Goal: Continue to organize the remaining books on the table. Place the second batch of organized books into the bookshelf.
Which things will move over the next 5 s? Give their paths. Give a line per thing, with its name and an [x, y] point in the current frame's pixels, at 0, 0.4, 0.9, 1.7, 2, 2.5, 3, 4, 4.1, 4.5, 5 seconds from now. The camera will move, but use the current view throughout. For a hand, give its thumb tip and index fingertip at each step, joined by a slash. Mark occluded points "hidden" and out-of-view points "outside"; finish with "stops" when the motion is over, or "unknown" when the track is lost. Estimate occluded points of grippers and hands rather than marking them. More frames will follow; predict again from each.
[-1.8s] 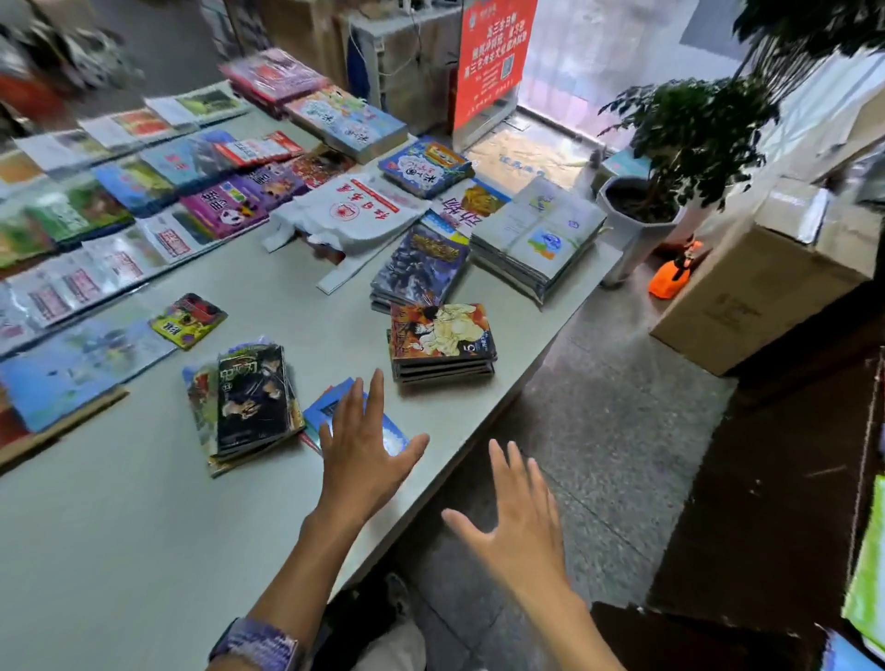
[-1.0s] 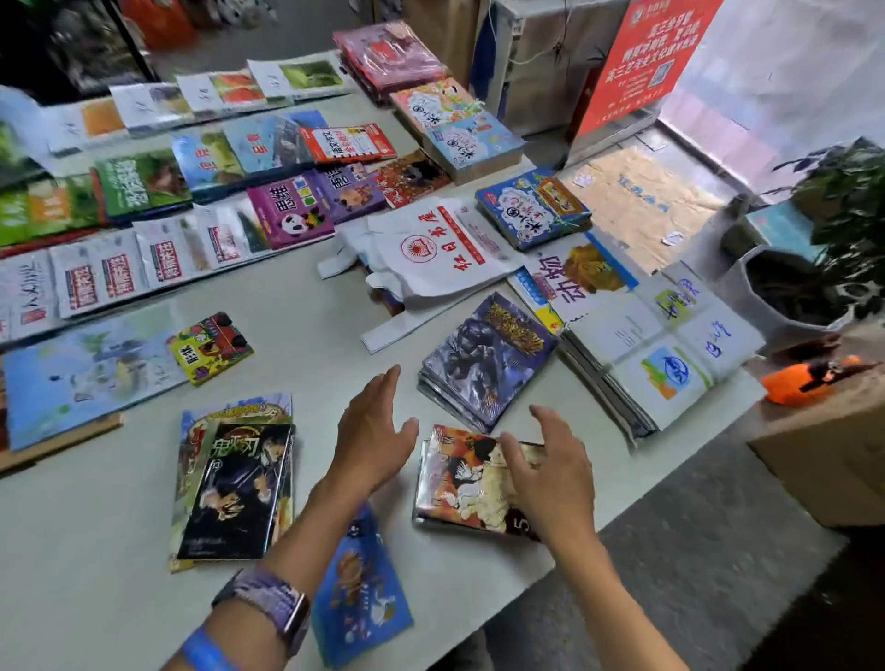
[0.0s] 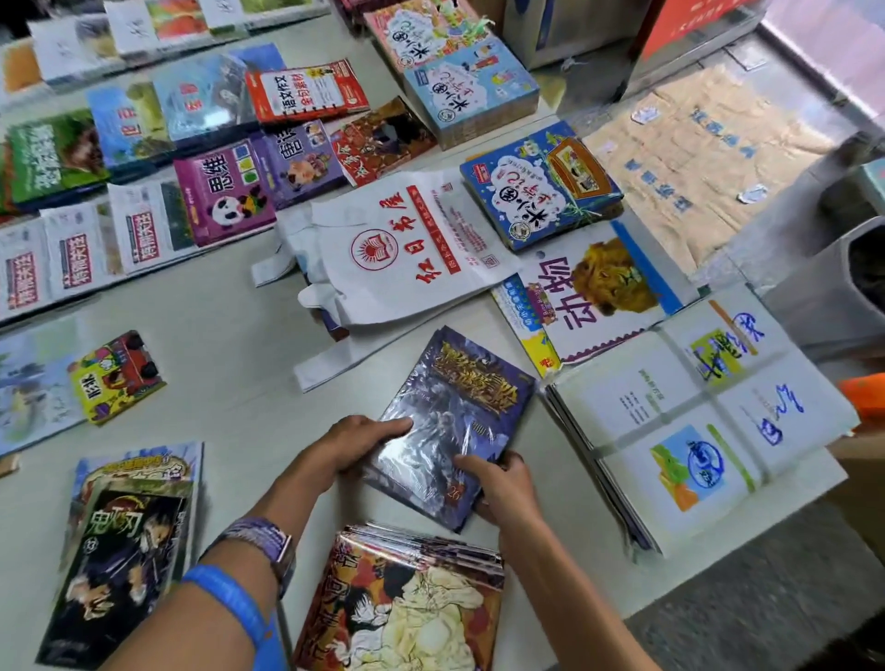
stack of dark purple fantasy books: [448, 426] [456, 407] [445, 412] [468, 438] [436, 495] outside hidden hidden hidden hidden hidden
left hand: [419, 422]/[397, 443] [428, 421]/[389, 408] [408, 455]/[386, 388] [442, 473]/[425, 427] [419, 534]/[437, 492] outside unknown
right hand: [456, 459]/[473, 454] [459, 445]/[464, 439] [472, 444]/[478, 401] [491, 430]/[457, 436] [500, 505]/[474, 472] outside unknown

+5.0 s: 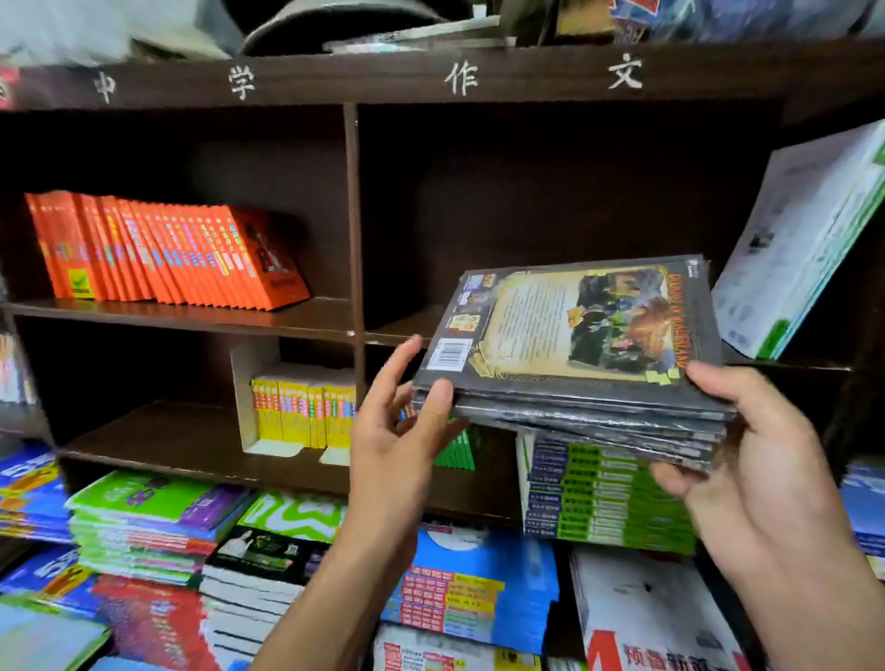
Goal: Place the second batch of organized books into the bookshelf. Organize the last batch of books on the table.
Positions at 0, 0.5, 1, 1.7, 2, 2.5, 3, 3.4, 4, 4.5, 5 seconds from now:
stack of dark purple fantasy books: [574, 353] [698, 257] [708, 280] [727, 264] [731, 261] [720, 270] [720, 270] [720, 270] hidden hidden hidden
left hand: [465, 381]/[446, 339] [651, 330]/[633, 273] [718, 344]/[697, 309] [703, 336]/[696, 320] [710, 332]/[698, 316] [670, 350]/[695, 337] [601, 400]/[613, 358] [365, 519]/[326, 446] outside unknown
right hand: [684, 364]/[668, 363] [798, 187]/[829, 203] [760, 176]/[762, 182] [743, 303]/[773, 254] [741, 329]/[756, 283] [715, 356]/[723, 322] [687, 419]/[698, 381] outside/[446, 589] outside outside unknown

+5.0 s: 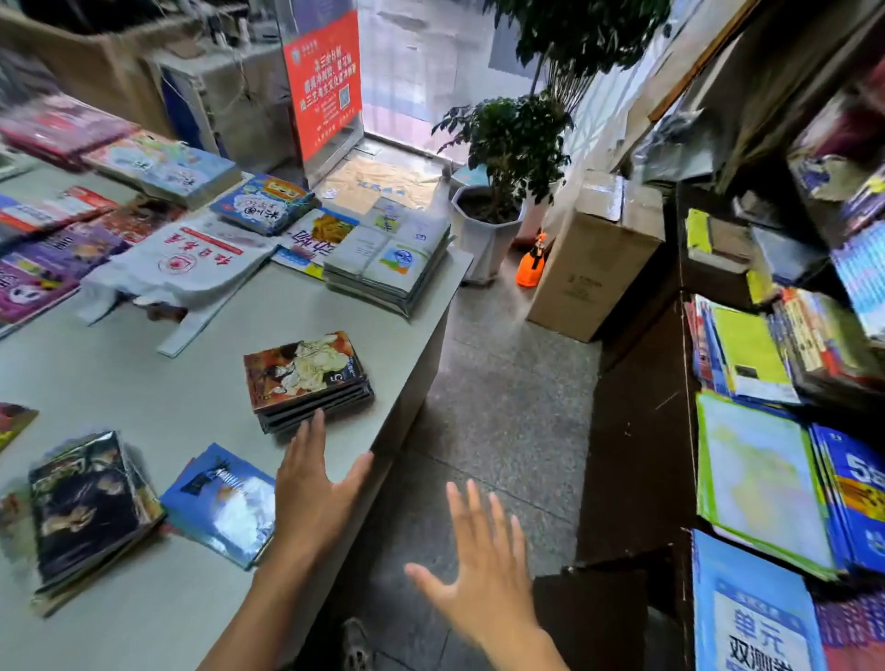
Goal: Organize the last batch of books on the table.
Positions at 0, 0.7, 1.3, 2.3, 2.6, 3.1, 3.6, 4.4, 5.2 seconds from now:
manga stack with orange volume 5 cover: [307, 379] [307, 379] [308, 384] [304, 416] [305, 415] [297, 421] [292, 420] [338, 340] [772, 578]
manga stack with purple volume 15 cover: hidden hidden hidden [326, 381] [337, 386] [339, 394] [339, 392] [411, 308] outside
left hand: [364, 449]/[315, 406] [293, 384]/[308, 403] [302, 380]/[317, 388] [285, 405]/[293, 423] [286, 404]/[295, 420] [281, 413]/[294, 421] [275, 414]/[292, 421] [333, 342]/[322, 340] [799, 601]/[733, 547]
right hand: [405, 558]/[457, 474] [340, 383]/[356, 338] [304, 372]/[310, 358] [327, 389]/[331, 371] [324, 388]/[338, 375] [332, 395]/[355, 404] [320, 385]/[340, 407] [422, 342]/[439, 321] outside

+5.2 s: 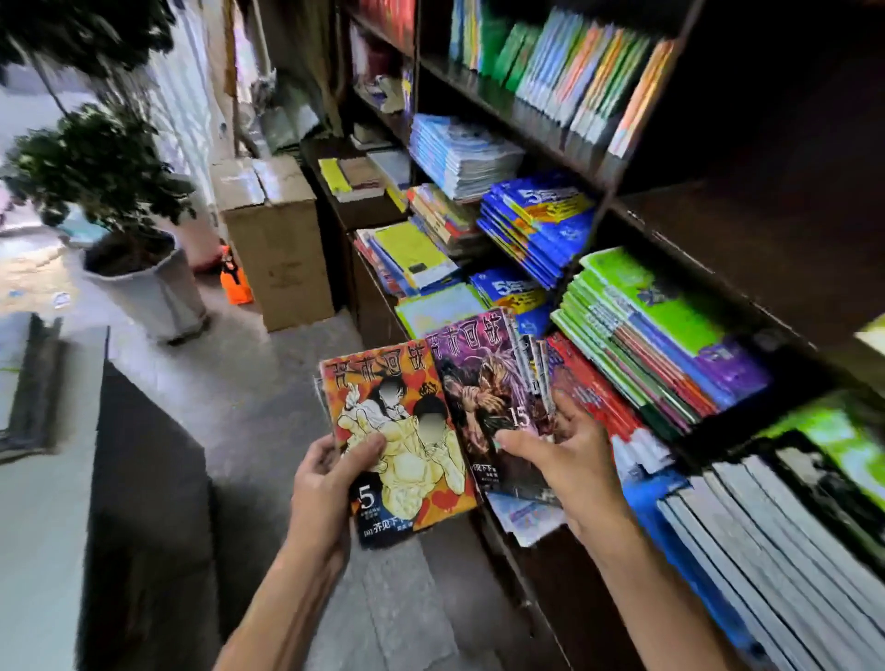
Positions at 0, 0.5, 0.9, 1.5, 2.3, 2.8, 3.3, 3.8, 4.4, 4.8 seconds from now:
manga stack with orange volume 5 cover: [396, 439] [692, 493] outside hidden hidden hidden hidden hidden hidden hidden
manga stack with purple volume 15 cover: [491, 398] outside hidden hidden hidden hidden hidden hidden hidden hidden
left hand: [394, 448]/[372, 436] [682, 502]/[639, 451] outside unknown
right hand: [506, 439]/[524, 389] [876, 616]/outside unknown

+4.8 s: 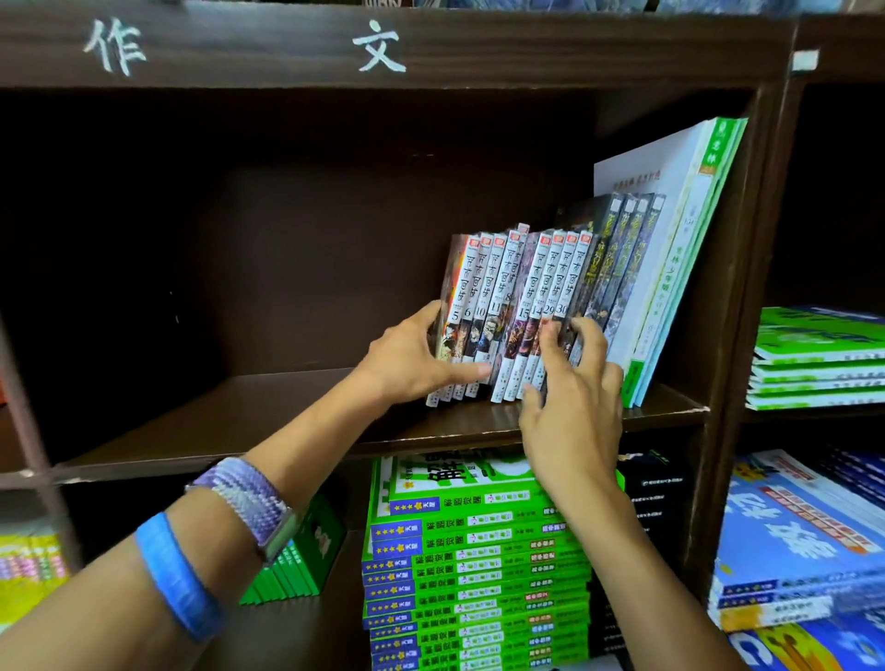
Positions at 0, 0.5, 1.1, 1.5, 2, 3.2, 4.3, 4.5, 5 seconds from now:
manga stack with purple volume 15 cover: [543, 310] [544, 306] [541, 293] [531, 327] [523, 320] [537, 307] stops
left hand: [487, 380]/[469, 315] [486, 386]/[466, 324] [466, 372]/[435, 352] [470, 385]/[433, 357] [468, 379]/[459, 339] [471, 381]/[447, 351] [458, 382]/[452, 356] [451, 400]/[427, 359] outside
right hand: [525, 384]/[547, 332] [517, 394]/[530, 359] [516, 335]/[526, 289] [469, 264]/[490, 209] [494, 329]/[514, 228] [533, 381]/[544, 360] [507, 400]/[505, 384] [509, 456]/[518, 406] outside

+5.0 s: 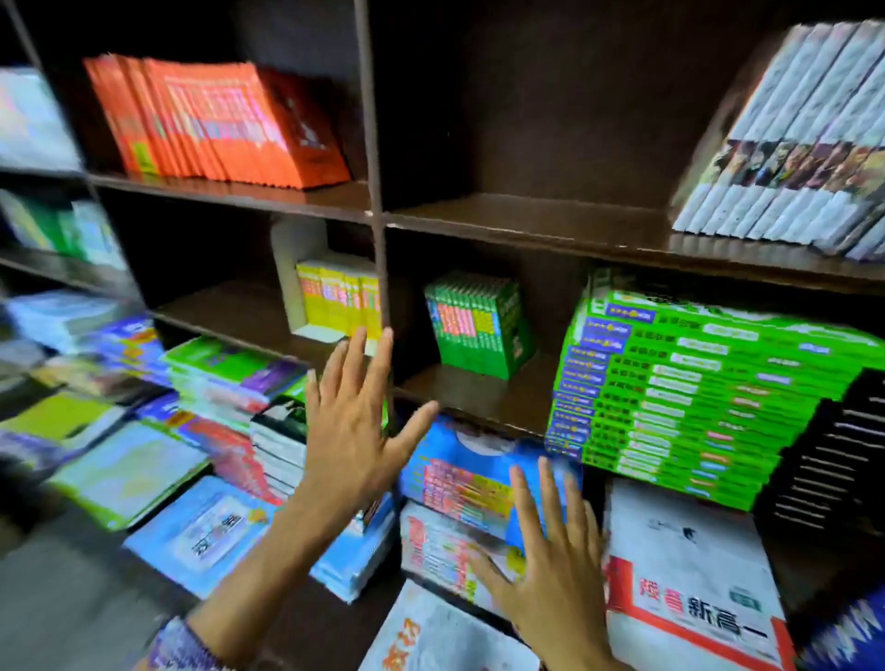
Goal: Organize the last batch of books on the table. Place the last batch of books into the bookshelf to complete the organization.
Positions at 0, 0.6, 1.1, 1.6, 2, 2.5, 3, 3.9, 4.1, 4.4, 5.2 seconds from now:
left hand: [419, 411]/[377, 343] outside outside unknown
right hand: [456, 566]/[497, 489] outside outside outside unknown

